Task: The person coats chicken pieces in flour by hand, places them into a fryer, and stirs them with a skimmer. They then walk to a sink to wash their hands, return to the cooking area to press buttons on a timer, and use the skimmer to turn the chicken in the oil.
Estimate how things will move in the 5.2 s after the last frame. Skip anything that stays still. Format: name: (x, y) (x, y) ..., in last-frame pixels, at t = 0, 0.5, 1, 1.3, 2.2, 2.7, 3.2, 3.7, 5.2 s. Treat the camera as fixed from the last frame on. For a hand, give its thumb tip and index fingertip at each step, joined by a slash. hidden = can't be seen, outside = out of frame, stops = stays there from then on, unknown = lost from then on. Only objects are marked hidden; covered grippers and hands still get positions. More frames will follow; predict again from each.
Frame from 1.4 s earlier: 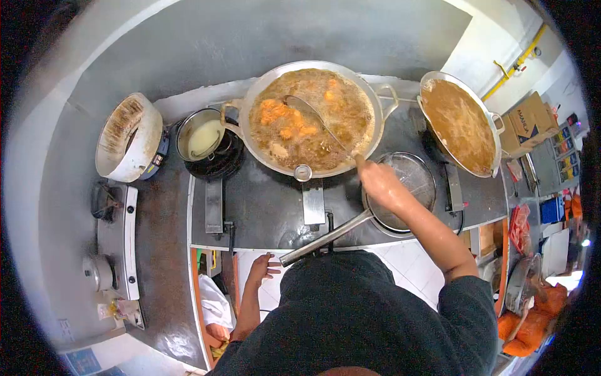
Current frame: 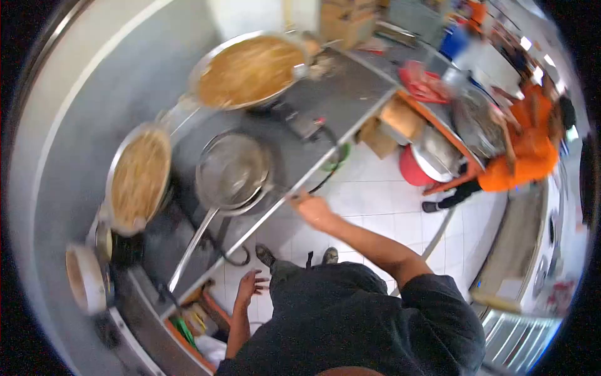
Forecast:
wire mesh skimmer: (263, 187) (263, 171) (276, 69) (297, 17) (290, 38) (286, 52) (275, 56) (266, 60) (262, 40)
left hand: (252, 271)/(260, 272) (299, 218)/(303, 229) (299, 150)/(302, 164) (293, 142)/(297, 151) (295, 147)/(298, 151) (287, 142)/(292, 143) (283, 147)/(289, 148) (284, 151)/(290, 152) (294, 150)/(299, 153)
right hand: (300, 209)/(289, 199) (298, 190)/(286, 173) (322, 106)/(311, 94) (327, 39)/(319, 37) (319, 31)/(312, 37) (304, 43)/(296, 48) (290, 49)/(287, 54) (276, 56)/(272, 59) (292, 43)/(285, 43)

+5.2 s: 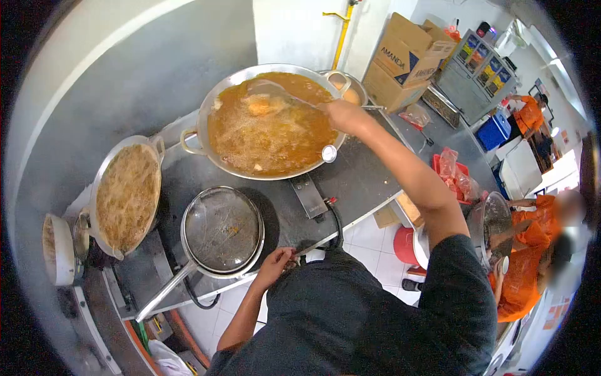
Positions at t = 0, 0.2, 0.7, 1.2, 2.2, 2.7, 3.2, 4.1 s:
wire mesh skimmer: (293, 98) (295, 96) (329, 106) (311, 129) (312, 115) (329, 119) (300, 175) hidden
left hand: (289, 251)/(294, 251) (292, 249)/(298, 250) (286, 252)/(294, 253) (272, 258)/(279, 257) (285, 254)/(292, 254) (308, 260)/(313, 262) (316, 300)/(320, 299) (344, 332)/(341, 333)
right hand: (329, 116)/(322, 111) (344, 113)/(334, 104) (366, 115)/(355, 111) (334, 123)/(328, 126) (357, 132)/(346, 125) (368, 150)/(360, 137) (348, 217)/(338, 202) (336, 245)/(340, 234)

